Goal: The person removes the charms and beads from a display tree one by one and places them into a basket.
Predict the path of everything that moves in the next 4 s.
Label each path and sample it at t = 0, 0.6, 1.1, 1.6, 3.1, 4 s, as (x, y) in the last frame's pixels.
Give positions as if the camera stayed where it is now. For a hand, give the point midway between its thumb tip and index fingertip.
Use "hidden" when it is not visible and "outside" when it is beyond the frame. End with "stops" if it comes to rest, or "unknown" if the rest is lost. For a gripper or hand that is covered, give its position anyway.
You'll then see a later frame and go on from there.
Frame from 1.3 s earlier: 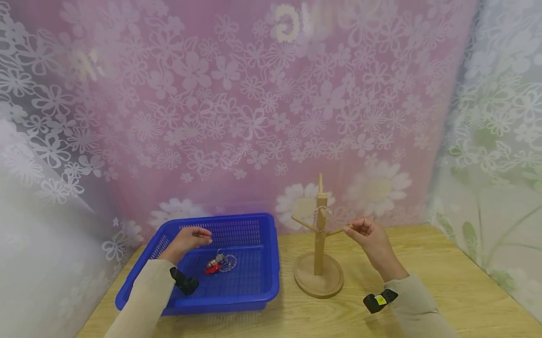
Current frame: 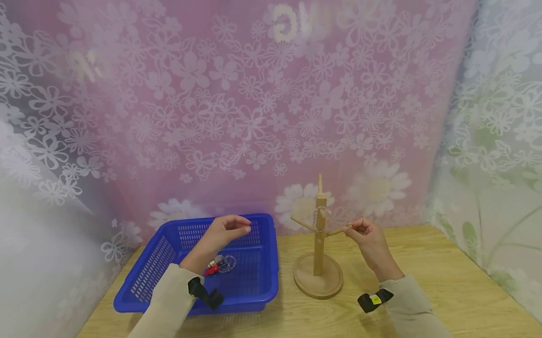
left hand: (257, 227) (273, 224) (284, 222) (300, 221) (320, 218) (321, 216)

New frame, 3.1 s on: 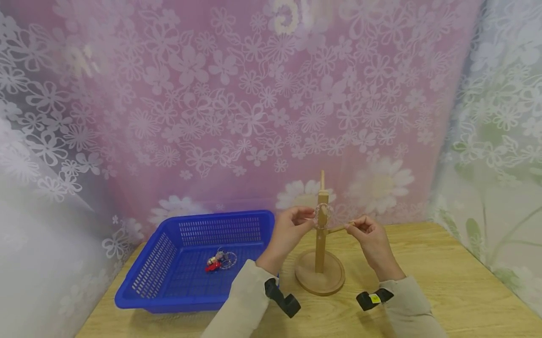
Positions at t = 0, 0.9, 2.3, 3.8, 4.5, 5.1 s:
pink bead bracelet: (324, 215) (324, 215) (321, 215) (289, 221) (265, 228) (239, 226)
left hand: (321, 216) (322, 213) (326, 204) (297, 209) (268, 219) (243, 217)

